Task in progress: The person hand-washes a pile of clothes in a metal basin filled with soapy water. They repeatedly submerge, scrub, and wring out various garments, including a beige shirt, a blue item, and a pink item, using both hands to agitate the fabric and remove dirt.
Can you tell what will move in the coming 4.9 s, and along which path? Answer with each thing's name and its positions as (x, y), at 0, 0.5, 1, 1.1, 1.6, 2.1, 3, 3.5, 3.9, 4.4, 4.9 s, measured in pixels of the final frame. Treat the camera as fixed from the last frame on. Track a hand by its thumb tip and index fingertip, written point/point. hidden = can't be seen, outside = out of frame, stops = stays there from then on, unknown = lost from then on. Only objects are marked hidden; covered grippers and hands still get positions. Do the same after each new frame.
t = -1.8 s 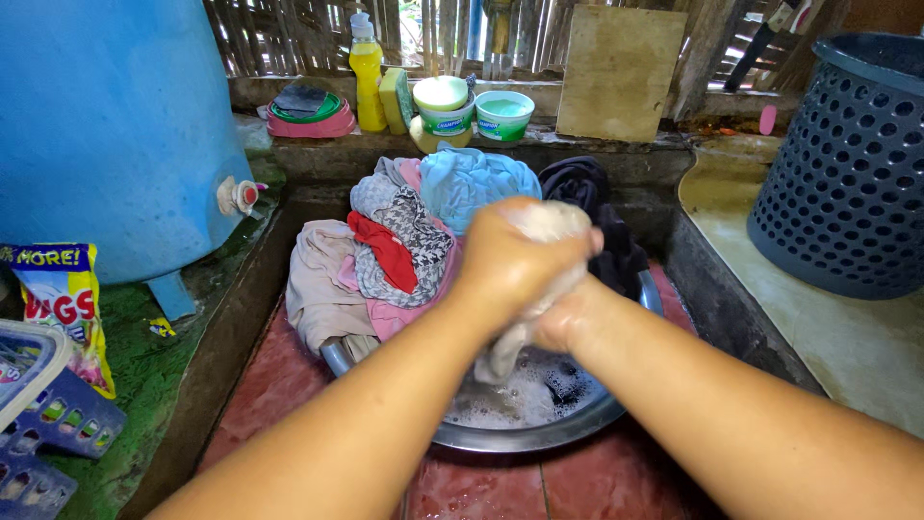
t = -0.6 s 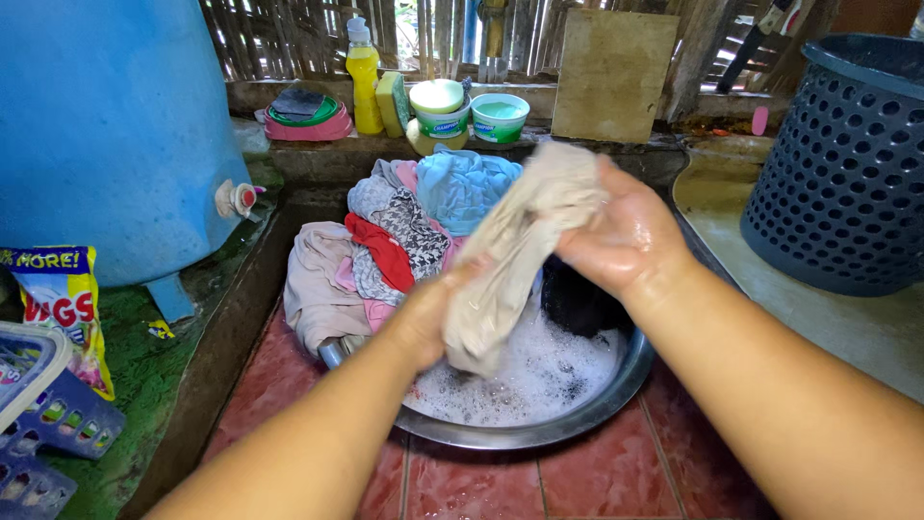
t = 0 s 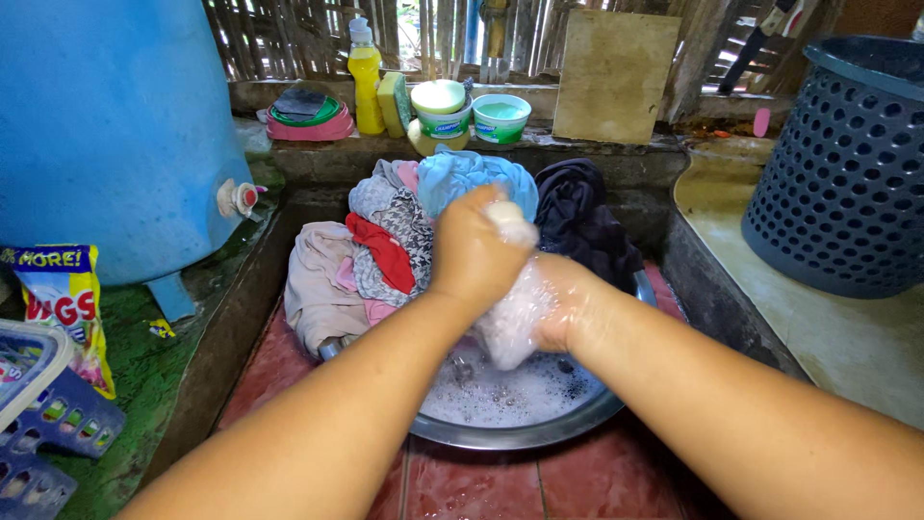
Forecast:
beige underwear with grey panel: (514, 293) (485, 315) (498, 258) (500, 259) (512, 309) (483, 309) (512, 316) (483, 330) (473, 281) (501, 331) (499, 329)
left hand: (535, 223)/(516, 201) (496, 233)/(459, 230) (437, 178)/(483, 193) (452, 165)/(494, 177) (539, 237)/(524, 236) (480, 216)/(511, 244) (549, 243)/(541, 222) (497, 223)/(517, 241) (419, 172)/(442, 178) (557, 245)/(532, 252) (512, 240)/(505, 249)
right hand: (484, 235)/(460, 257) (505, 234)/(475, 246) (563, 188)/(515, 199) (528, 208)/(490, 216) (479, 249)/(450, 268) (505, 211)/(483, 217) (493, 248)/(466, 260) (513, 220)/(488, 258) (532, 211)/(491, 224) (491, 238)/(453, 266) (486, 249)/(453, 279)

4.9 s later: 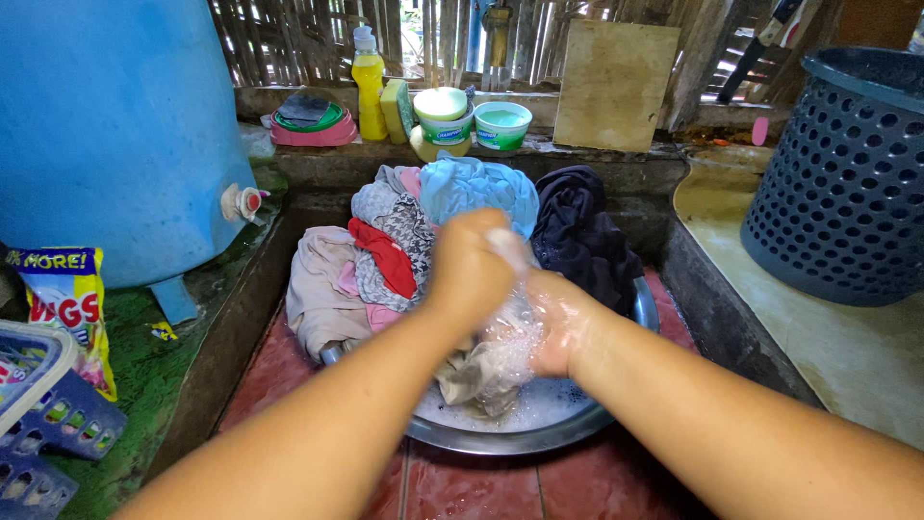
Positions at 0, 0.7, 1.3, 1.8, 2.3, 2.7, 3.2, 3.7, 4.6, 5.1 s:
beige underwear with grey panel: (500, 335) (488, 271) (503, 352) (494, 318) (492, 269) (513, 298) (513, 313) (511, 368) (475, 251) (485, 303)
left hand: (513, 247)/(506, 256) (429, 191)/(481, 201) (565, 257)/(566, 245) (469, 190)/(536, 228) (470, 192)/(496, 210) (543, 222)/(529, 220) (506, 267)/(504, 253) (474, 417)/(474, 414) (454, 210)/(478, 211) (516, 228)/(510, 221)
right hand: (488, 255)/(454, 285) (567, 181)/(519, 196) (489, 246)/(461, 263) (497, 223)/(486, 219) (545, 204)/(522, 202) (501, 242)/(472, 252) (527, 256)/(501, 275) (530, 396)/(527, 387) (536, 173)/(519, 179) (501, 239)/(470, 253)

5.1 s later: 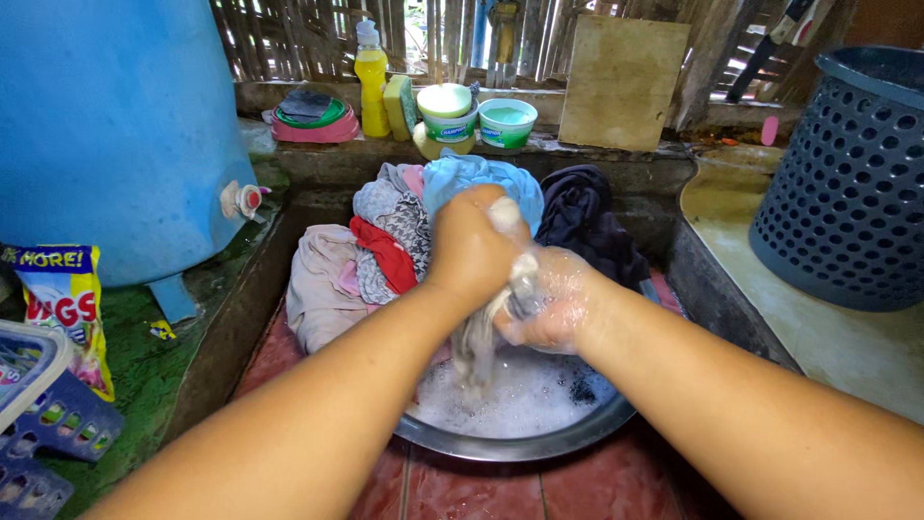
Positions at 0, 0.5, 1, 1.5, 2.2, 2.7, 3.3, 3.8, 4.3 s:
beige underwear with grey panel: (494, 306) (484, 324) (488, 293) (489, 328) (506, 318) (505, 276) (532, 273) (516, 330) (497, 325)
left hand: (527, 231)/(521, 223) (504, 273)/(480, 267) (402, 181)/(422, 187) (513, 224)/(506, 235) (515, 203)/(525, 244) (424, 153)/(456, 174) (536, 259)/(546, 292) (552, 251)/(538, 246) (489, 268)/(474, 249)
right hand: (510, 240)/(478, 255) (518, 242)/(497, 265) (555, 204)/(506, 226) (480, 244)/(454, 261) (535, 166)/(505, 220) (593, 176)/(541, 220) (594, 183)/(539, 176) (498, 258)/(476, 275) (511, 246)/(479, 267)

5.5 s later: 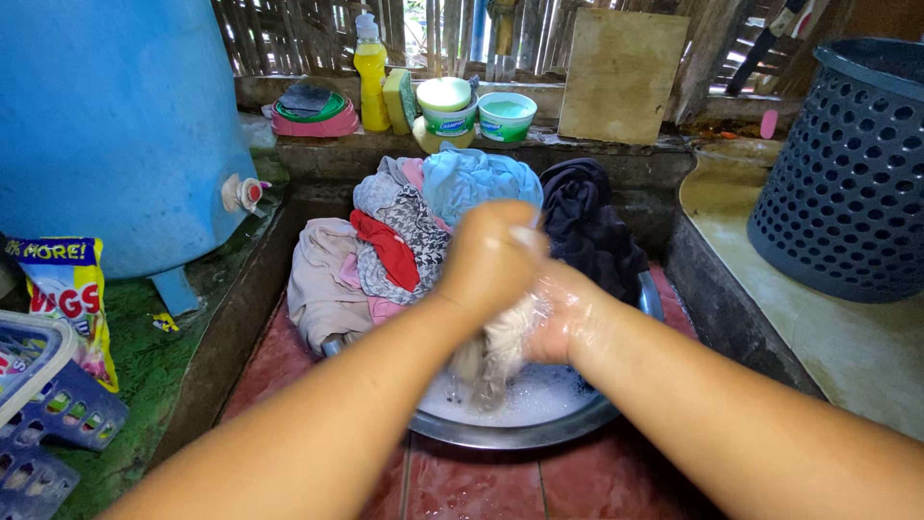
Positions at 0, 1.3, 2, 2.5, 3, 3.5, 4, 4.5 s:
beige underwear with grey panel: (501, 332) (508, 390) (488, 261) (531, 289) (558, 280) (492, 317) (507, 358) (484, 362)
left hand: (537, 239)/(531, 247) (479, 396)/(465, 385) (441, 195)/(479, 200) (536, 229)/(528, 222) (575, 255)/(557, 256) (516, 228)/(519, 246) (496, 381)/(491, 378) (536, 303)/(523, 320)
right hand: (490, 245)/(455, 271) (517, 373)/(516, 368) (579, 188)/(514, 218) (512, 234)/(473, 251) (516, 243)/(483, 269) (524, 239)/(497, 250) (519, 379)/(504, 366) (522, 304)/(495, 324)

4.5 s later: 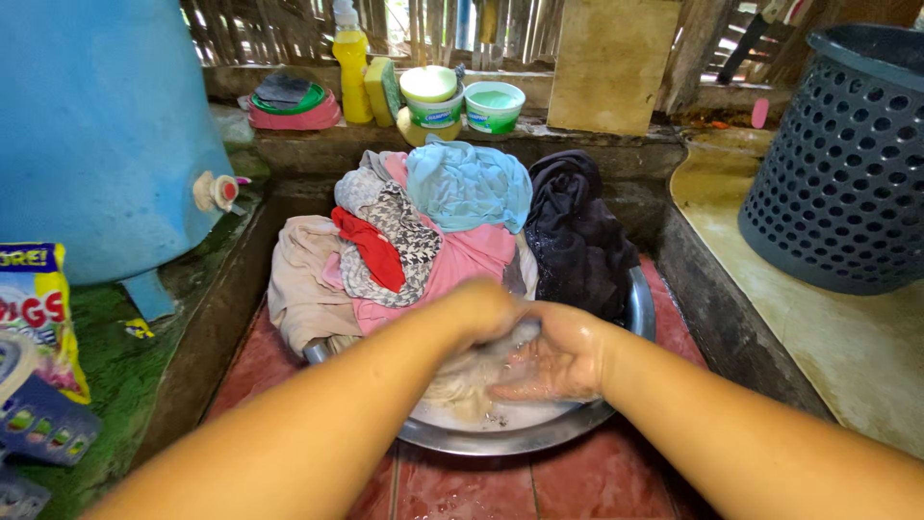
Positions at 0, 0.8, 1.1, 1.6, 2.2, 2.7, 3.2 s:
beige underwear with grey panel: (474, 368) (477, 258) (491, 245) (543, 231) (511, 244) (500, 262) (491, 295)
left hand: (527, 306)/(514, 323) (451, 229)/(498, 226) (431, 181)/(472, 196) (583, 235)/(571, 208) (486, 193)/(512, 199) (502, 244)/(526, 235) (506, 259)/(532, 260)
right hand: (513, 308)/(485, 329) (499, 229)/(468, 216) (505, 237)/(472, 225) (542, 186)/(505, 193) (530, 198)/(531, 206) (500, 256)/(506, 255) (485, 299)/(488, 289)

